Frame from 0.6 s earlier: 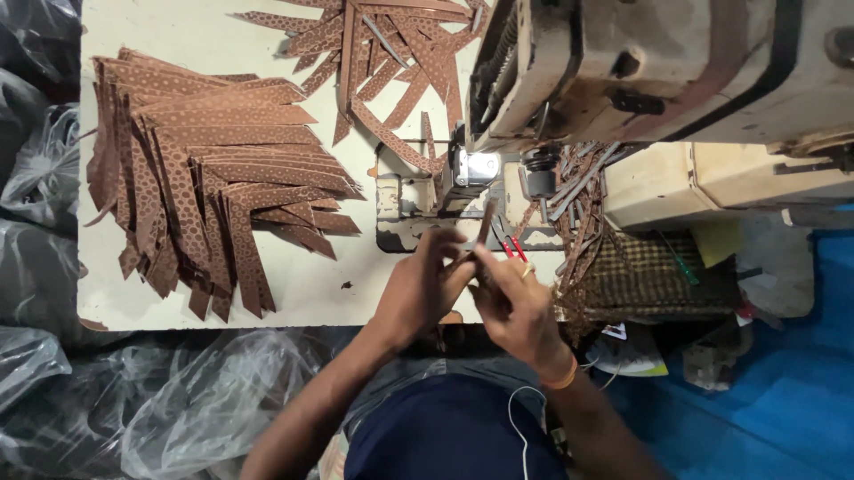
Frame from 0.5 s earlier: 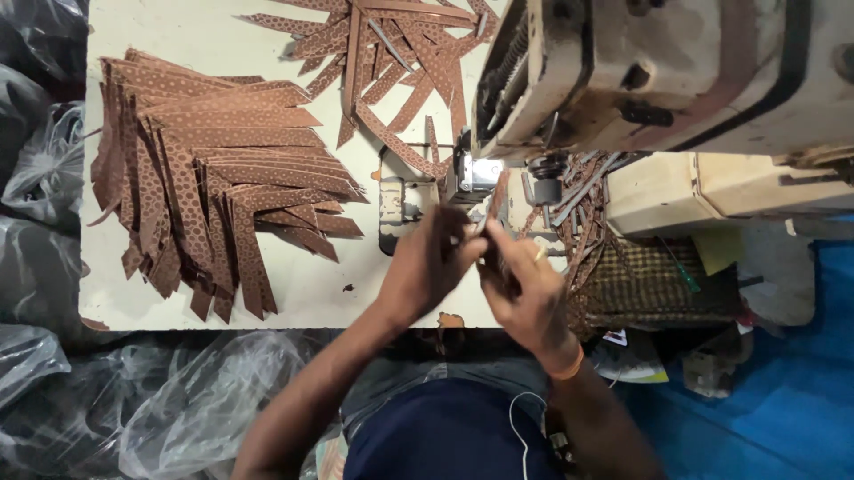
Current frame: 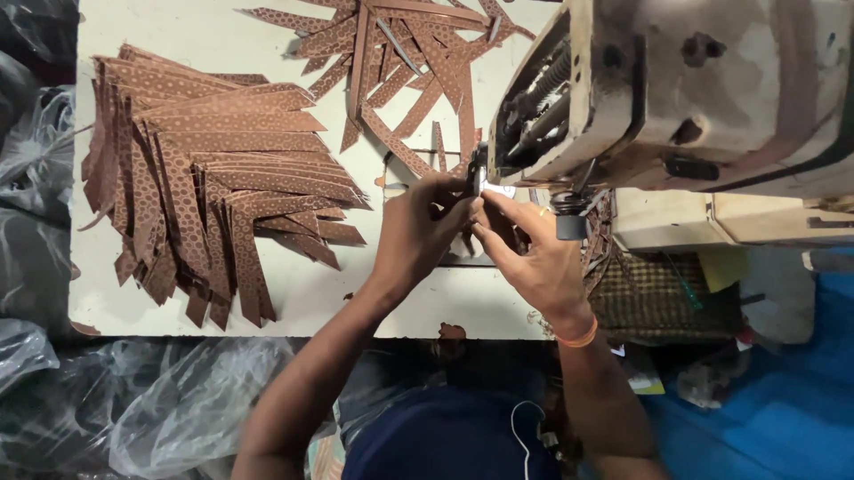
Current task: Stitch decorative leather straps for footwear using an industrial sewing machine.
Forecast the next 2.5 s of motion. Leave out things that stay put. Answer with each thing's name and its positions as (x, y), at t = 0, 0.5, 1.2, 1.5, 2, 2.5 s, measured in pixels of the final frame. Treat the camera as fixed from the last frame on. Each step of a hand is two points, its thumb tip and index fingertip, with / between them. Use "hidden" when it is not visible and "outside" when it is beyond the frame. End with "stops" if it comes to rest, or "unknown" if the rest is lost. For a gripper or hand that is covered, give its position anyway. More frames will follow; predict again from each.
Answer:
brown patterned leather strap: (475, 213) (476, 230) (518, 258) (522, 245) (528, 251) (528, 251)
V-shaped stitched leather strap: (411, 160) (437, 194) (419, 210) (433, 210) (399, 231) (252, 230)
red-handled thread snips: (521, 281) (521, 281) (521, 281) (497, 284) (458, 287) (455, 262)
left hand: (474, 203)/(465, 190) (475, 206)/(467, 166) (486, 231)/(469, 189) (453, 216)/(430, 187) (406, 247)/(402, 227) (300, 240)/(290, 218)
right hand: (476, 225)/(487, 192) (493, 211)/(496, 188) (517, 275)/(537, 255) (526, 274)/(531, 265) (464, 254)/(450, 276) (463, 266)/(458, 273)

